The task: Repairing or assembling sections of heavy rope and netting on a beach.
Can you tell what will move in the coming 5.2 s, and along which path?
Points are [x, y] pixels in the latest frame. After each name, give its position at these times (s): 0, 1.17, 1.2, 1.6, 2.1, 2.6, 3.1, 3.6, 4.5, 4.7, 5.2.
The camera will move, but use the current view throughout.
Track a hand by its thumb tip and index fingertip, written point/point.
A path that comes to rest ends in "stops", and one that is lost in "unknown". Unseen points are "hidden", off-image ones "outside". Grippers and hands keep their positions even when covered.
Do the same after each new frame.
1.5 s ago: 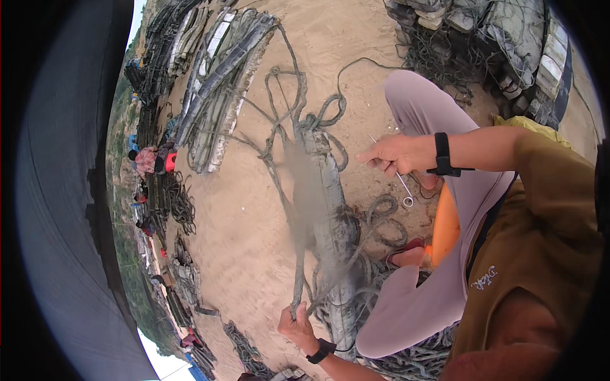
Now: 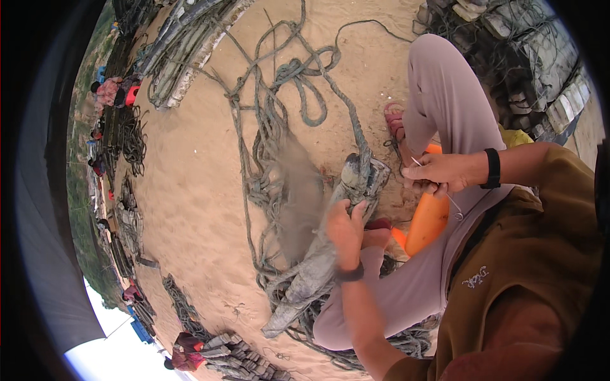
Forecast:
metal pick with ring end: [437, 187] [370, 206] [370, 206] [394, 155] [359, 152] [353, 157] [363, 167] [377, 205] [354, 141] [353, 147] [362, 180]
long gray folded net bundle: [324, 248] [315, 261] [314, 261] [315, 258] [315, 252] [313, 254] [321, 246] [318, 244] [313, 253] [313, 251] [311, 260]
thick gray-green rope: [355, 124] [355, 124] [355, 124] [355, 124] [346, 143] [333, 151] [334, 141] [302, 154] [341, 142] [342, 139] [339, 150]
left hand: [360, 206]/[344, 203] [317, 239]/[328, 237] [315, 238]/[328, 237] [327, 242]/[334, 248] [324, 249]/[327, 251] [352, 192]/[338, 187] [349, 192]/[342, 183] [307, 178]/[319, 180] [351, 191]/[338, 183] [345, 190]/[338, 186] [342, 187]/[339, 182]
right hand: [405, 175]/[414, 187] [359, 213]/[371, 222] [358, 210]/[369, 220] [380, 154]/[389, 162] [342, 156]/[355, 156] [340, 162]/[350, 170] [348, 180]/[355, 183] [377, 211]/[384, 203] [346, 148]/[344, 156] [337, 156]/[337, 159] [351, 196]/[358, 185]

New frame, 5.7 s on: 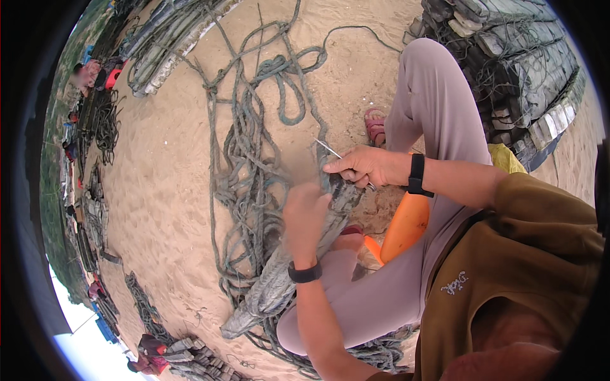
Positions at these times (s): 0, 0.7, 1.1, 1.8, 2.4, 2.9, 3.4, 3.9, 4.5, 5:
metal pick with ring end: [345, 162] [340, 157] [341, 158] [350, 176] [355, 181] [343, 197] [359, 176] [346, 159] [343, 173] [345, 185]
long gray folded net bundle: [284, 262] [286, 256] [284, 257] [283, 262] [283, 270] [278, 278] [284, 268] [286, 262] stops
thin gray-green binding cord: hidden hidden hidden hidden hidden hidden [351, 198] [329, 179] hidden hidden
left hand: [324, 199]/[318, 189] [314, 201]/[310, 198] [326, 209]/[327, 201] [331, 210]/[330, 206] [341, 208]/[339, 210] [322, 215]/[325, 208] [334, 203]/[327, 195] [321, 199]/[318, 198] [333, 203]/[328, 191] [330, 200]/[329, 189]
right hand: [325, 168]/[338, 170] [319, 166]/[332, 171] [321, 166]/[335, 170] [338, 192]/[348, 199] [340, 191]/[349, 197] [327, 198]/[340, 213] [345, 186]/[349, 194] [332, 164]/[327, 162] [339, 191]/[334, 178] [342, 198]/[334, 184]

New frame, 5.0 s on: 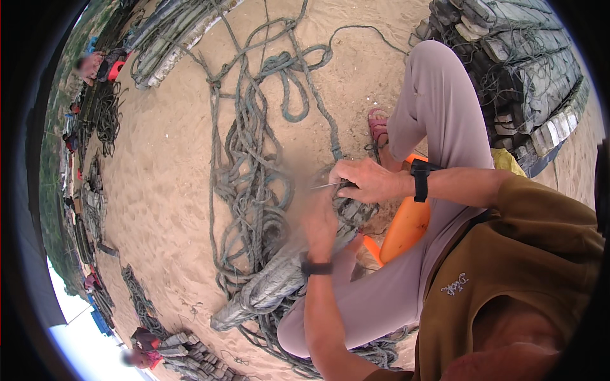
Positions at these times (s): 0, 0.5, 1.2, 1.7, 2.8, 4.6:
metal pick with ring end: [347, 183] [350, 187] [373, 187] [370, 190] [352, 198] [358, 159]
thin gray-green binding cord: hidden hidden [333, 178] [333, 178] hidden [344, 158]
left hand: [331, 198]/[331, 187] [330, 202]/[328, 202] [339, 212]/[338, 204] [338, 215]/[338, 205] [342, 225]/[318, 208] [341, 221]/[325, 200]
right hand: [343, 196]/[336, 181] [343, 198]/[340, 187] [375, 189]/[378, 186] [368, 198]/[368, 199] [351, 217]/[358, 194] [336, 143]/[340, 149]

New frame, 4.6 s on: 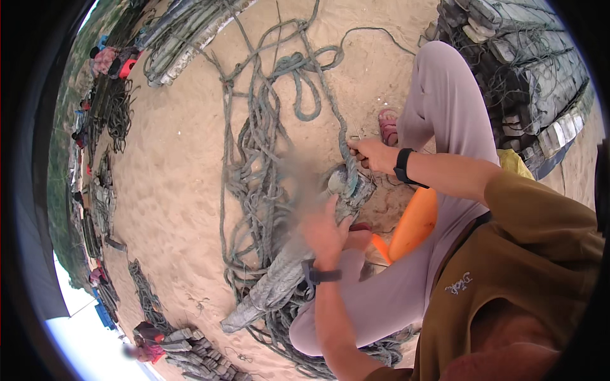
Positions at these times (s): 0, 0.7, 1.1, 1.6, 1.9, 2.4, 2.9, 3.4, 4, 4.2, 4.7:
metal pick with ring end: [367, 158] [355, 161] [355, 195] [354, 196] [368, 203] [385, 210] [399, 149] [377, 162] [354, 179] [341, 194] [332, 169]
thin gray-green binding cord: [354, 157] [332, 175] [331, 179] [328, 183] [353, 216] [372, 222] [376, 166] [360, 167] [329, 177] [327, 177] [324, 179]
left hand: [350, 218]/[335, 197] [339, 202]/[336, 210] [332, 204]/[335, 201] [326, 198]/[331, 204] [328, 197]/[331, 209] [333, 196]/[331, 211] [324, 199]/[327, 206] [332, 204]/[332, 209] [323, 210]/[324, 211] [326, 209]/[325, 210] [349, 210]/[330, 207]
right hand: [346, 142]/[350, 149] [343, 177]/[346, 171] [349, 210]/[349, 199] [350, 206]/[347, 199] [363, 216]/[362, 208] [382, 234]/[387, 223] [379, 146]/[383, 154] [347, 157]/[360, 157] [335, 196]/[329, 167] [335, 204]/[320, 179] [329, 177]/[322, 167]

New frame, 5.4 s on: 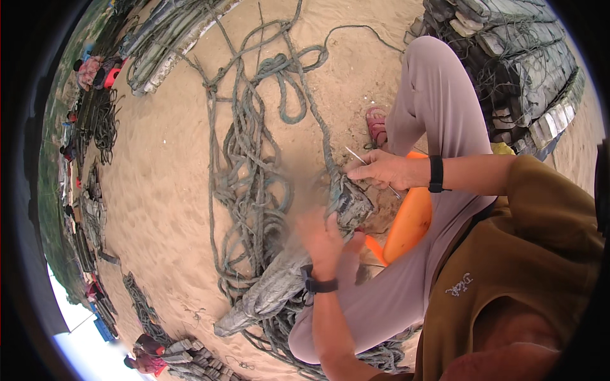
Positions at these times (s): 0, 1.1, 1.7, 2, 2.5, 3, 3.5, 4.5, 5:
metal pick with ring end: [373, 171] [402, 226] [405, 202] [392, 159] [346, 150] [355, 149] [356, 130] [337, 204] [332, 225]
long gray folded net bundle: [291, 265] [297, 264] [297, 266] [296, 266] [296, 266] [293, 263] [298, 255] [294, 234] [286, 243]
thick gray-green rope: [328, 152] [328, 152] [328, 152] [328, 152] [318, 156] [338, 160] [331, 152] [251, 182] [225, 216]
thin gray-green binding cord: [343, 171] [374, 241] [380, 211] [363, 165] [317, 170] [331, 160] [325, 143] [340, 160] [333, 165]
left hand: [334, 213]/[324, 208] [330, 221]/[322, 207] [344, 213]/[337, 200] [341, 213]/[333, 204] [350, 237]/[337, 213] [357, 234]/[337, 219] [360, 210]/[343, 207] [251, 248]/[267, 267] [229, 285]/[251, 300]
right hand: [351, 168]/[352, 170] [393, 262]/[403, 251] [391, 223]/[397, 224] [370, 141]/[372, 148] [308, 137]/[305, 151] [336, 128]/[329, 144] [335, 139]/[334, 143] [321, 215]/[314, 205] [320, 248]/[324, 238]

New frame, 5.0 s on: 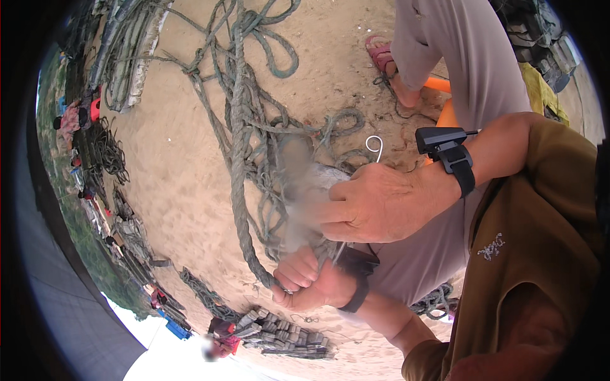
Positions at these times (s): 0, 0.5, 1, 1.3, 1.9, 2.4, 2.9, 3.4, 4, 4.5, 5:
metal pick with ring end: [356, 202] [383, 234] [372, 200] [334, 168] [356, 139] [364, 142] [342, 192] [342, 199] [340, 194] [356, 176] [365, 181]
long gray folded net bundle: [313, 224] [309, 233] [306, 232] [301, 229] [297, 230] [311, 216] [304, 225] [306, 232] [299, 222] [303, 220] [313, 234]
thick gray-green rope: [241, 224] [254, 244] [247, 244] [247, 240] [241, 237] [258, 204] [273, 216] [276, 221] [289, 183] [322, 150] [322, 150]
thin gray-green binding cord: [341, 126] [339, 190] [331, 212] [312, 188] [326, 192] [335, 151] [335, 153] [335, 153] [335, 153] [335, 153] [354, 186]
left hand: [268, 286]/[294, 291] [274, 305]/[301, 306] [264, 291]/[288, 290] [255, 277]/[275, 280] [236, 273]/[255, 259] [240, 218]/[259, 212] [245, 213]/[264, 206] [248, 217]/[272, 206] [317, 211]/[291, 197] [334, 199]/[320, 207] [365, 206]/[354, 212]
right hand: [348, 230]/[350, 220] [377, 259]/[377, 251] [368, 221]/[366, 208] [335, 184]/[328, 156] [329, 177]/[309, 158] [350, 161]/[356, 151] [355, 192]/[347, 187] [342, 201]/[341, 199] [340, 196]/[339, 196] [355, 179]/[358, 177] [370, 192]/[354, 181]

